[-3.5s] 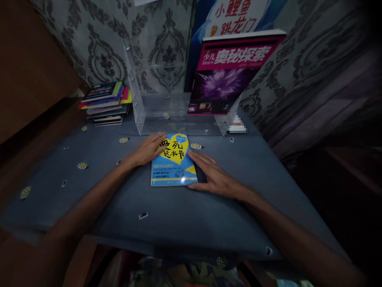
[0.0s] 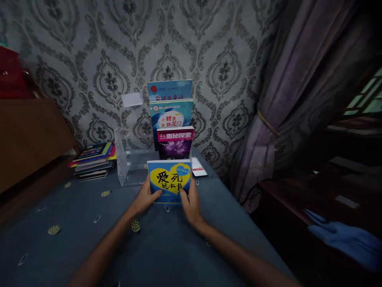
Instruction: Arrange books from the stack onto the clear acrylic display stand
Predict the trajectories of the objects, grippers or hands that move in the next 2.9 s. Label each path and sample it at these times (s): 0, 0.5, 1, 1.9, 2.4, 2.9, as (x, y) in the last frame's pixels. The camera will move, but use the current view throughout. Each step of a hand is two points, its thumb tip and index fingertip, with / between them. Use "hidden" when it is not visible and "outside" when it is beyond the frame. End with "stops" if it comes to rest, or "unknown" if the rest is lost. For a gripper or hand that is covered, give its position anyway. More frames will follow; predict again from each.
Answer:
blue book with yellow heart: (169, 183) (177, 144) (181, 139) (179, 142) (175, 146) (175, 146)
left hand: (164, 187)/(161, 171) (162, 151)/(160, 138) (166, 146)/(166, 139) (165, 150)/(158, 138) (163, 151)/(159, 139) (161, 150)/(161, 141)
right hand: (182, 188)/(183, 175) (186, 147)/(190, 135) (190, 143)/(188, 135) (190, 145)/(189, 141) (188, 146)/(187, 145) (190, 146)/(186, 146)

